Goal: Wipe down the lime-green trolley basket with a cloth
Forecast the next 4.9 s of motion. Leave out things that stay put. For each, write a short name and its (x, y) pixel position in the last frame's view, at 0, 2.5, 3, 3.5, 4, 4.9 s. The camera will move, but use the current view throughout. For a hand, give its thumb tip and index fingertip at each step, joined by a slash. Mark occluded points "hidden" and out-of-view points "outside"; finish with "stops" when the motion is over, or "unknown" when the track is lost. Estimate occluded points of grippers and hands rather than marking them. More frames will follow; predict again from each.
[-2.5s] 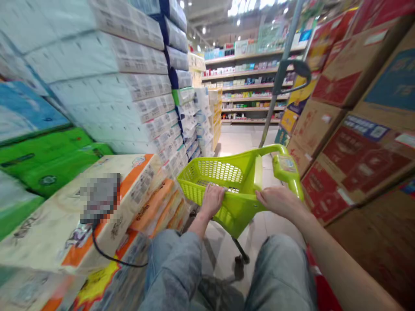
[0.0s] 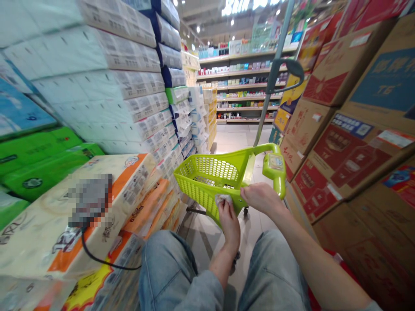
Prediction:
lime-green shopping trolley: (226, 181) (224, 181) (228, 183) (235, 186) (240, 183) (240, 186)
whitish wiping cloth: (223, 200) hidden (221, 186) (210, 187) (229, 191) (208, 198)
right hand: (244, 190)/(250, 196) (246, 190)/(251, 196) (250, 188)/(259, 198) (262, 182)/(270, 191) (242, 186)/(248, 193) (245, 187)/(252, 194)

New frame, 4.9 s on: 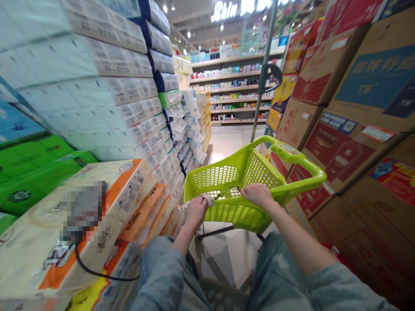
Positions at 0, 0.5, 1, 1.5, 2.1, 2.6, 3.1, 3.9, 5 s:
whitish wiping cloth: (206, 200) (201, 200) (194, 208) (205, 209) (196, 200) (196, 202) (197, 201) (192, 191) (189, 192)
left hand: (208, 205)/(209, 203) (204, 210)/(207, 200) (200, 207)/(203, 207) (210, 207)/(210, 207) (194, 209)/(199, 203) (198, 207)/(199, 206) (197, 206)/(200, 202) (191, 192)/(192, 194) (191, 194)/(189, 191)
right hand: (242, 188)/(249, 194) (245, 187)/(250, 194) (240, 188)/(245, 194) (241, 188)/(247, 194) (246, 188)/(252, 195) (248, 188)/(254, 194) (214, 198)/(221, 204) (212, 200)/(219, 206) (214, 204)/(220, 211)

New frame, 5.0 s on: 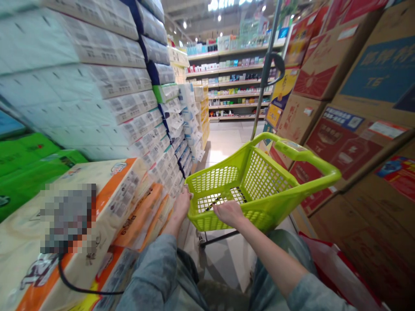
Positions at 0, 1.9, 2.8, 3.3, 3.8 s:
whitish wiping cloth: (188, 192) (189, 203) (188, 200) (189, 207) (189, 216)
left hand: (190, 194)/(188, 192) (191, 206)/(190, 210) (188, 204)/(190, 204) unknown

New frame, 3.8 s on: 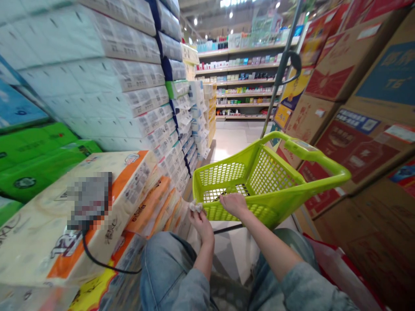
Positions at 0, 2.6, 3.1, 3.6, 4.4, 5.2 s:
lime-green shopping trolley: (250, 181) (242, 186) (238, 181) stops
whitish wiping cloth: (196, 208) (191, 192) (195, 190) (199, 188) (206, 186) (207, 192)
left hand: (201, 210)/(199, 206) (194, 196)/(192, 189) unknown
right hand: (220, 195)/(226, 203) (235, 204)/(242, 210) (221, 206)/(227, 213) (225, 215)/(232, 217) stops

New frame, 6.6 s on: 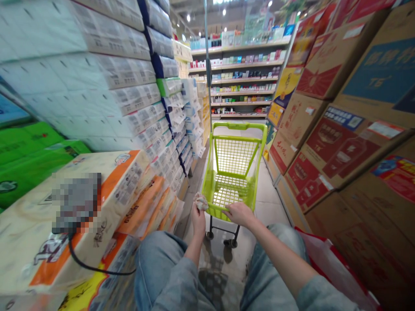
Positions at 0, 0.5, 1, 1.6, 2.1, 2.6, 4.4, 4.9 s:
whitish wiping cloth: (201, 203) (201, 206) (205, 209) (211, 192) (213, 185) (214, 194) hidden (212, 174)
left hand: (202, 206)/(203, 200) (201, 209)/(202, 202) (206, 209)/(208, 206) (210, 191)/(213, 188) (213, 185)/(213, 184) (218, 194)/(218, 194) unknown
right hand: (223, 211)/(228, 213) (222, 211)/(228, 213) (226, 211)/(231, 213) (230, 214)/(236, 215) (234, 215)/(240, 217) (219, 219)/(228, 218) (225, 220)/(232, 220) (227, 224)/(234, 224)

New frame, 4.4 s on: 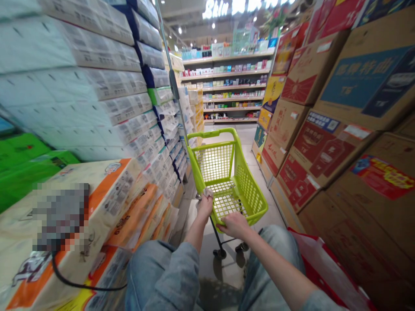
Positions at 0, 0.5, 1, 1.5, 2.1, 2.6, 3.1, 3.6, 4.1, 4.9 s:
lime-green shopping trolley: (223, 181) (225, 184) (226, 182) (226, 182) (226, 181) (226, 182) (225, 183) (213, 184) stops
whitish wiping cloth: hidden (205, 180) (211, 196) (211, 192) (210, 186) (206, 182) (205, 185) (198, 193) (188, 186) (195, 191)
right hand: (218, 226)/(226, 225) (220, 230)/(228, 229) (223, 229)/(230, 230) (223, 229)/(231, 229) (223, 229)/(233, 228) (225, 226)/(236, 227) (235, 228)/(245, 230) (228, 229)/(240, 228) (230, 221)/(238, 224) (226, 215)/(229, 217)

